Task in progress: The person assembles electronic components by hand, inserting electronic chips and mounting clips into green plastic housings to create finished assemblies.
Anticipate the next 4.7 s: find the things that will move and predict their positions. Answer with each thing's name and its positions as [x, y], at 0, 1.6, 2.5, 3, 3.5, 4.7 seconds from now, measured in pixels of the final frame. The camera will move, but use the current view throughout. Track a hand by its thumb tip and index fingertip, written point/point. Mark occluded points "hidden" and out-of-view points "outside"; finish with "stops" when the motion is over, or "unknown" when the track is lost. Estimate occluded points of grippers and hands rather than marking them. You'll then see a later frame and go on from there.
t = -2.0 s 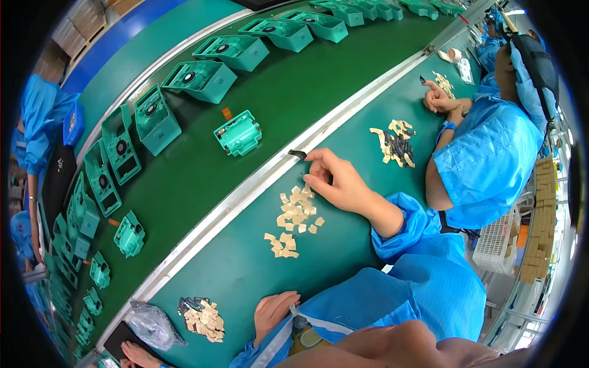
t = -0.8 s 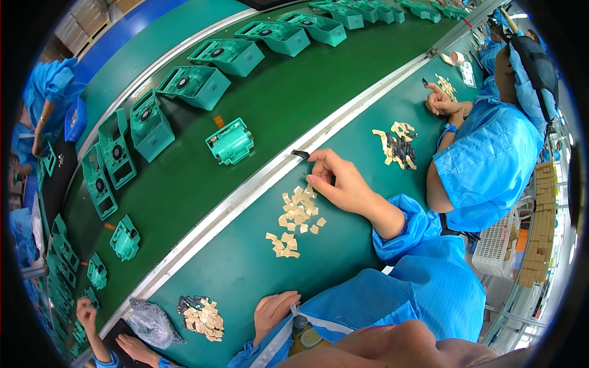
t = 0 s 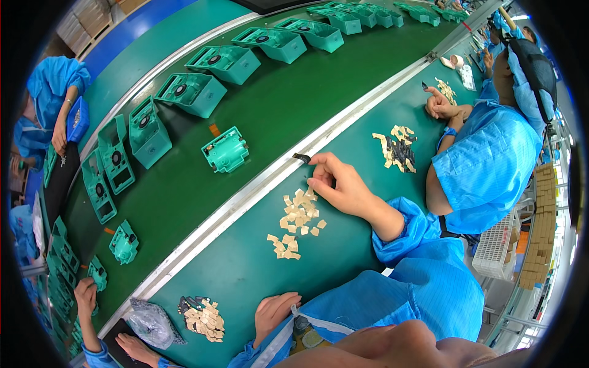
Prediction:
small black adhesive strip: [302, 157] hidden [311, 130] [296, 132] [293, 133] [305, 125]
left hand: [299, 309]/[298, 298] [314, 298]/[313, 287] [304, 283]/[306, 265] [294, 283]/[293, 270] [289, 282]/[288, 272] [303, 274]/[302, 261]

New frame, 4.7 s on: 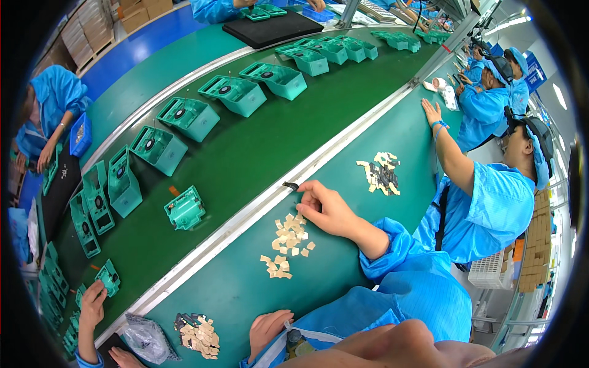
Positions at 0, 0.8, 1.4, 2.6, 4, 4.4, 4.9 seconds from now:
small black adhesive strip: [291, 185] [299, 180] [305, 177] [316, 169] [326, 162] [328, 160] [330, 157]
left hand: [290, 325]/[289, 314] [299, 320]/[298, 311] [305, 317]/[304, 307] [315, 311]/[315, 300] [325, 303]/[324, 292] [327, 301]/[327, 289] [329, 298]/[329, 286]
right hand: [299, 207]/[300, 191] [308, 202]/[308, 185] [315, 199]/[314, 182] [326, 191]/[325, 175] [336, 183]/[334, 168] [338, 181]/[337, 165] [340, 178]/[339, 163]

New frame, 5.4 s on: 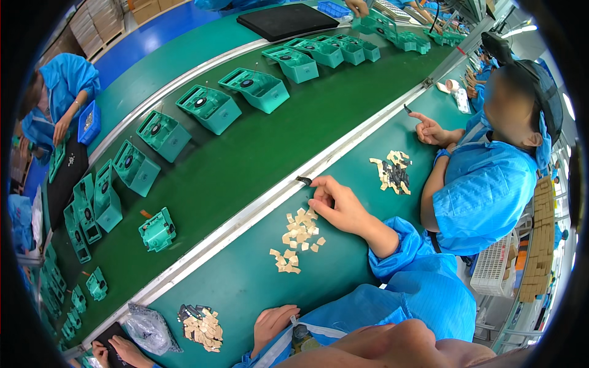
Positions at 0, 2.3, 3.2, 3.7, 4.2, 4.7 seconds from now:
small black adhesive strip: [304, 180] [313, 171] [316, 168] [316, 166] stops
left hand: [295, 321]/[297, 309] [304, 311]/[304, 299] [306, 309]/[307, 296] [307, 307]/[309, 295] [310, 304]/[312, 293] [311, 302]/[313, 291]
right hand: [312, 203]/[313, 186] [321, 193]/[321, 177] [323, 190]/[324, 174] [325, 189]/[325, 172] stops

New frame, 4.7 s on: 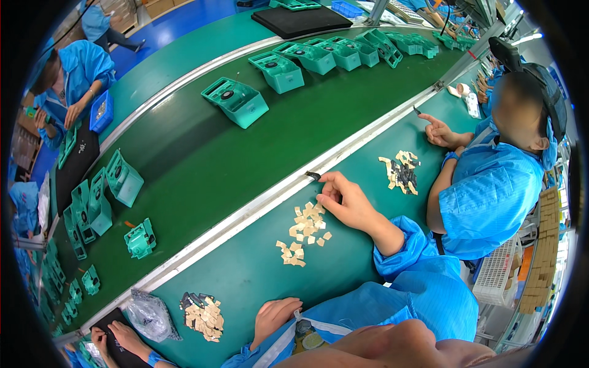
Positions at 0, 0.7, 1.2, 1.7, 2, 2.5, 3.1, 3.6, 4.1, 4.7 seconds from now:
small black adhesive strip: [313, 175] [313, 170] [312, 167] [309, 167] [308, 165] [291, 224] [253, 347] [259, 350] [253, 355] [247, 350]
left hand: [298, 313]/[300, 303] [301, 299]/[299, 293] [301, 297]/[300, 290] [298, 298]/[297, 291] [300, 295]/[297, 288] [335, 323]/[341, 316] [417, 355]/[420, 340] [415, 362]/[420, 346] [417, 366]/[417, 349] outside/[416, 349]
right hand: [321, 198]/[321, 181] [320, 191]/[321, 175] [319, 187]/[318, 173] [317, 187]/[317, 173] [318, 185]/[317, 170] [313, 252]/[296, 228] [308, 360]/[267, 345] outside/[273, 348] outside/[268, 353] outside/[261, 351]

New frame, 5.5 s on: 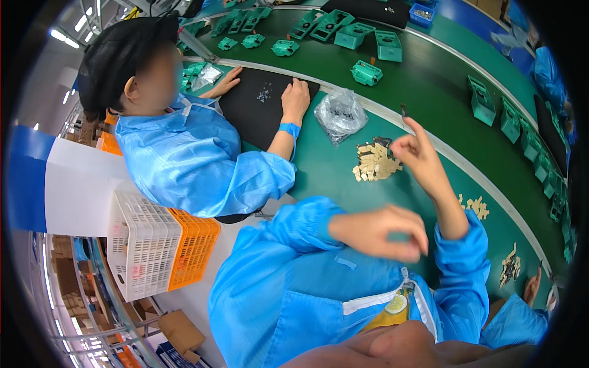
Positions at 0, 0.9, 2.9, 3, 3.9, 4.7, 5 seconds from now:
small black adhesive strip: [403, 110] [400, 105] [401, 173] [396, 182] hidden [512, 225] [501, 200]
left hand: [411, 254]/[418, 248] [371, 169]/[367, 151] [419, 266]/[434, 253] [419, 288]/[434, 277] outside [457, 223]/[469, 204] [452, 219]/[463, 198]
right hand: [392, 152]/[401, 121] [386, 143]/[399, 113] [410, 203]/[404, 176] [407, 219]/[398, 188] [313, 330]/[317, 284] [486, 235]/[505, 229] [481, 216]/[498, 205]

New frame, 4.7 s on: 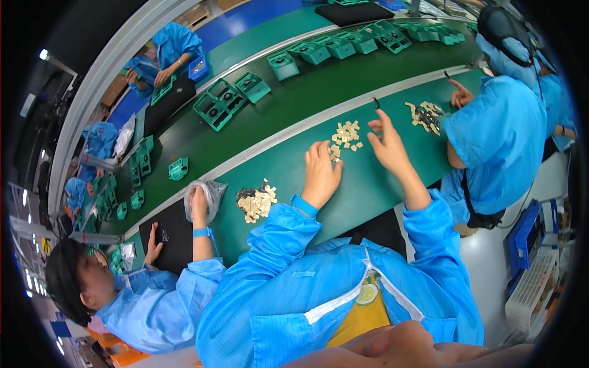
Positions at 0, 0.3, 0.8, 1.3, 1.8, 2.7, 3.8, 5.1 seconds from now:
small black adhesive strip: [376, 103] [354, 105] [345, 108] [353, 106] [365, 107] [312, 119] [308, 139] [314, 137]
left hand: [339, 163]/[329, 143] [338, 164]/[326, 145] [329, 159]/[321, 145] [340, 141]/[343, 133] [341, 174]/[341, 167] [329, 152]/[323, 145] [334, 157]/[333, 150] [339, 156]/[337, 148]
right hand: [369, 136]/[377, 113] [357, 132]/[356, 110] [352, 136]/[347, 114] [358, 129]/[356, 112] [370, 124]/[369, 112] [316, 137]/[318, 124] [317, 155]/[314, 143] [322, 152]/[321, 142]

